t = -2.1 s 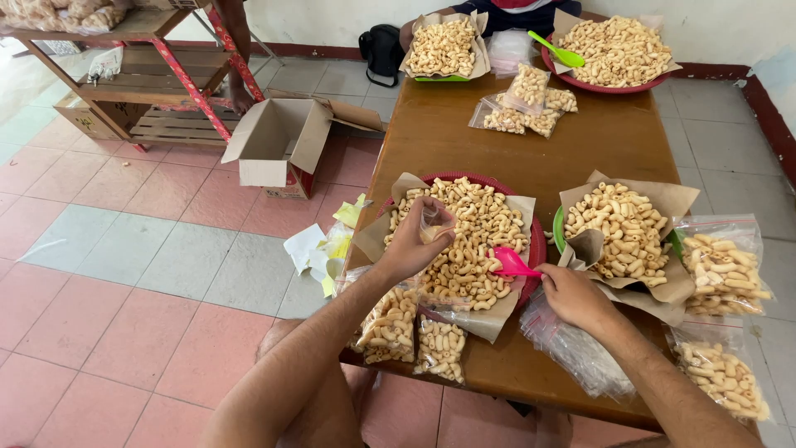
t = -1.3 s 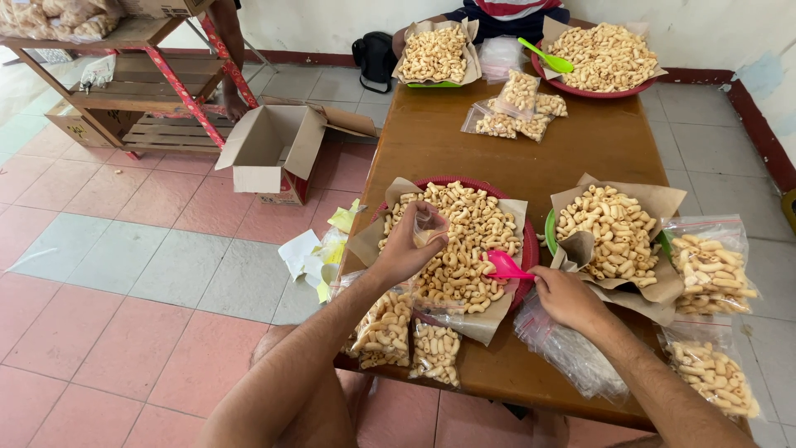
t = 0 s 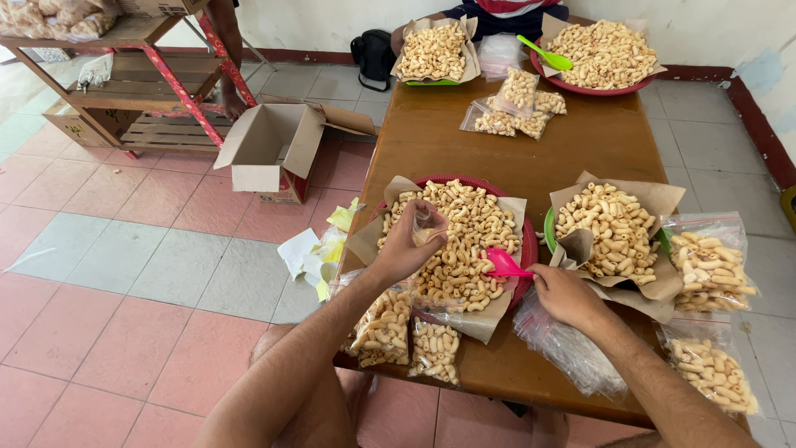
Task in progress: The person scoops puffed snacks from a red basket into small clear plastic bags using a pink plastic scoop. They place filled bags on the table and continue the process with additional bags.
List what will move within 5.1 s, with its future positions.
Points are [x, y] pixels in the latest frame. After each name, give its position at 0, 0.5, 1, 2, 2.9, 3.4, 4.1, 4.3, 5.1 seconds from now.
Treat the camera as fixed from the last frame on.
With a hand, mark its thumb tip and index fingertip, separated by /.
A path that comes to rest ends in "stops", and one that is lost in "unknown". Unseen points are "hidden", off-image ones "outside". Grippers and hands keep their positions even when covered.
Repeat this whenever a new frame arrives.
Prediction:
pink plastic scoop: [506, 265] [506, 265] [507, 265] [481, 226] [477, 237] [471, 225] [519, 244] [524, 254] [505, 254]
small clear plastic bag: [427, 231] [427, 231] [427, 231] [437, 239] [440, 246] stops
left hand: [444, 240]/[434, 213] [444, 240]/[434, 213] [444, 239]/[433, 213] [452, 250]/[440, 221] [456, 262]/[449, 224] stops
right hand: [535, 286]/[526, 286] [534, 284]/[524, 285] [536, 283]/[526, 280] [523, 264]/[500, 242] [509, 273]/[500, 258] [506, 266]/[497, 248] [541, 263]/[547, 268] [546, 274]/[548, 275] [537, 278]/[524, 271]

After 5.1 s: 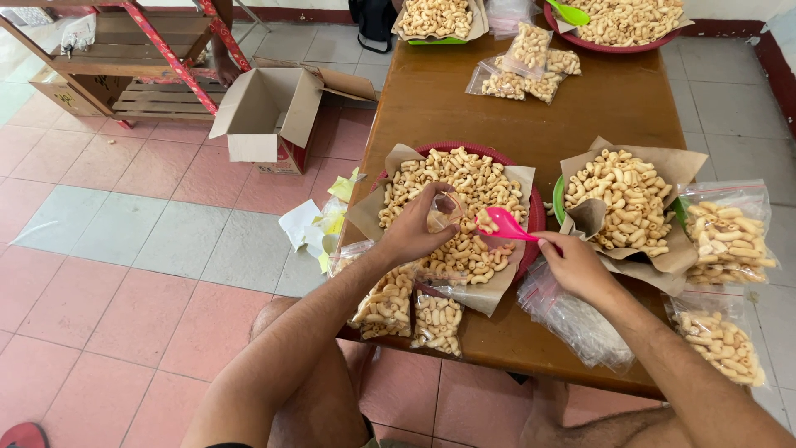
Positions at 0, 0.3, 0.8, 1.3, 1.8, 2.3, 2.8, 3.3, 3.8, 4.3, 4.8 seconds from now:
pink plastic scoop: [509, 227] [513, 204] [479, 202] [475, 200] [510, 210] [511, 231] [501, 228] [500, 197] [479, 197] [524, 229] [514, 242]
right hand: [542, 252]/[528, 245] [550, 234]/[531, 222] [520, 240]/[509, 221] [519, 237]/[505, 216] [546, 237]/[536, 221] [541, 248]/[532, 244] [532, 244]/[520, 236] [542, 230]/[526, 210] [526, 234]/[509, 211] [551, 243]/[547, 237] [546, 250]/[538, 247]

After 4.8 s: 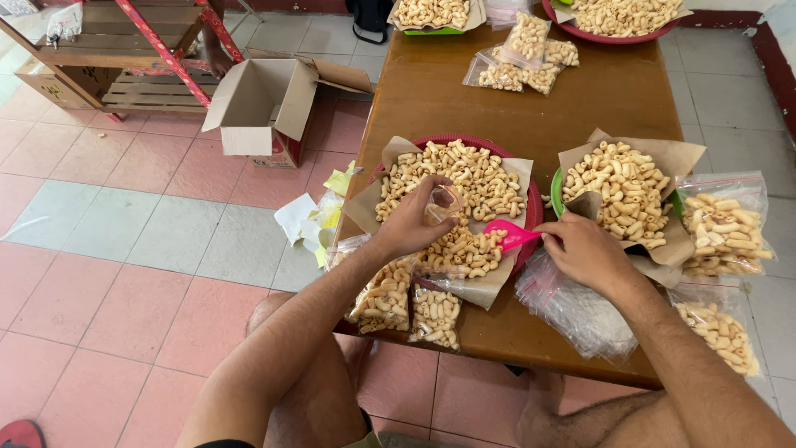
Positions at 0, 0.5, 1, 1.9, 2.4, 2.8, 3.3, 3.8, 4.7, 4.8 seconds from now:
pink plastic scoop: [512, 235] [513, 201] [486, 190] [513, 190] [506, 246] [506, 249] [510, 207] [493, 193] [504, 190] [523, 226]
left hand: [453, 225]/[448, 187] [455, 227]/[451, 189] [457, 229]/[450, 192] [456, 229]/[434, 159] [459, 222]/[449, 203] [455, 228]/[447, 201] [454, 232]/[450, 199] [455, 234]/[449, 195] stops
right hand: [545, 243]/[537, 240] [556, 221]/[542, 212] [528, 224]/[514, 201] [552, 216]/[540, 199] [540, 249]/[532, 248] [538, 244]/[531, 245] [551, 221]/[538, 213] [535, 218]/[520, 202] [545, 218]/[534, 205] [551, 236]/[547, 232]

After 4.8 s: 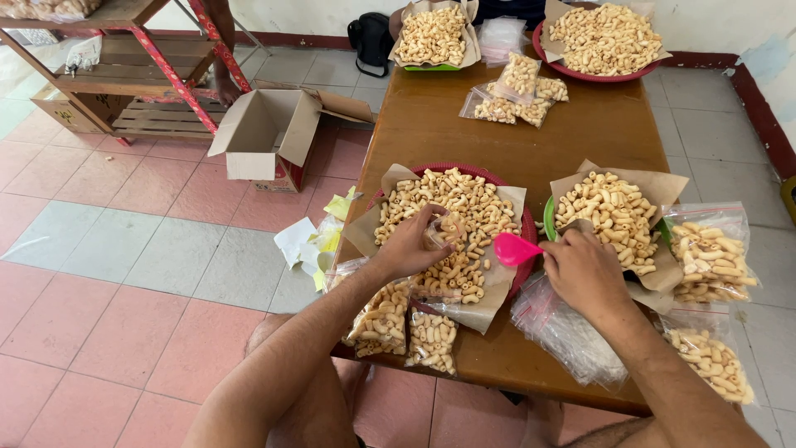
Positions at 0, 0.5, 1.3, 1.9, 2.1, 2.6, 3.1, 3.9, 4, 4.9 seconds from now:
pink plastic scoop: [517, 250] [493, 268] [477, 216] [498, 271] [492, 273] [502, 227] [475, 218] [486, 257] [488, 253] [493, 199]
right hand: [545, 260]/[541, 256] [527, 267]/[517, 265] [525, 246]/[510, 228] [533, 274]/[526, 272] [525, 270]/[516, 271] [546, 243]/[533, 234] [520, 245]/[504, 228] [514, 263]/[505, 261] [519, 262]/[510, 259] [537, 234]/[523, 214]

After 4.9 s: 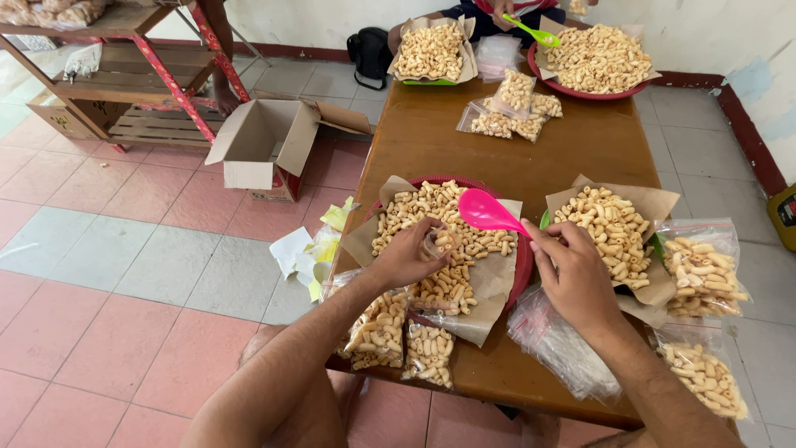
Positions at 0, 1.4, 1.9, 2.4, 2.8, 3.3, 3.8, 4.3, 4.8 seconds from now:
pink plastic scoop: [491, 213] [474, 229] [511, 246] [511, 244] [494, 259] [503, 246] [476, 227] [468, 227] [509, 251]
left hand: [448, 264]/[442, 231] [449, 266]/[440, 231] [447, 261]/[437, 232] [447, 262]/[440, 224] [446, 261]/[440, 229] [447, 264]/[442, 232] [451, 263]/[441, 229] [450, 264]/[439, 230] [449, 247]/[445, 220]
right hand: [534, 248]/[520, 228] [519, 265]/[503, 243] [541, 264]/[533, 255] [531, 266]/[524, 256] [523, 269]/[513, 264] [540, 262]/[527, 254] [516, 262]/[503, 242] [513, 267]/[496, 243] [536, 270]/[527, 262]

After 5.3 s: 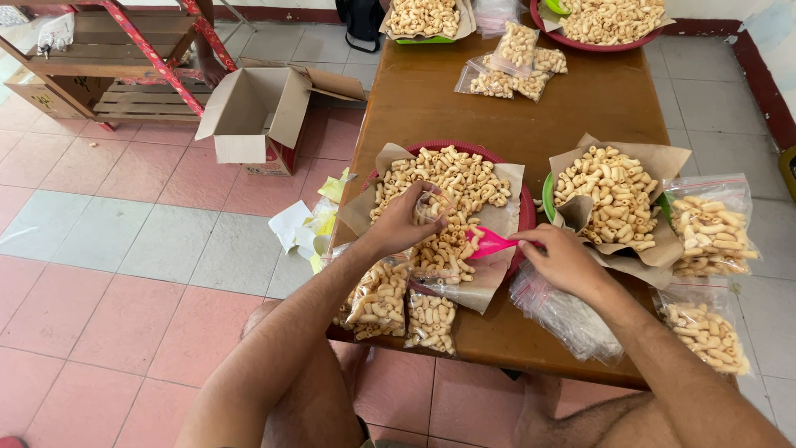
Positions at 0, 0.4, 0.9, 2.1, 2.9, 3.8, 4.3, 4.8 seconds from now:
pink plastic scoop: [493, 244] [503, 198] [467, 192] [496, 240] stops
right hand: [524, 247]/[511, 243] [548, 219]/[533, 203] [510, 231]/[493, 208] [528, 247]/[530, 236] [522, 252]/[526, 247] stops

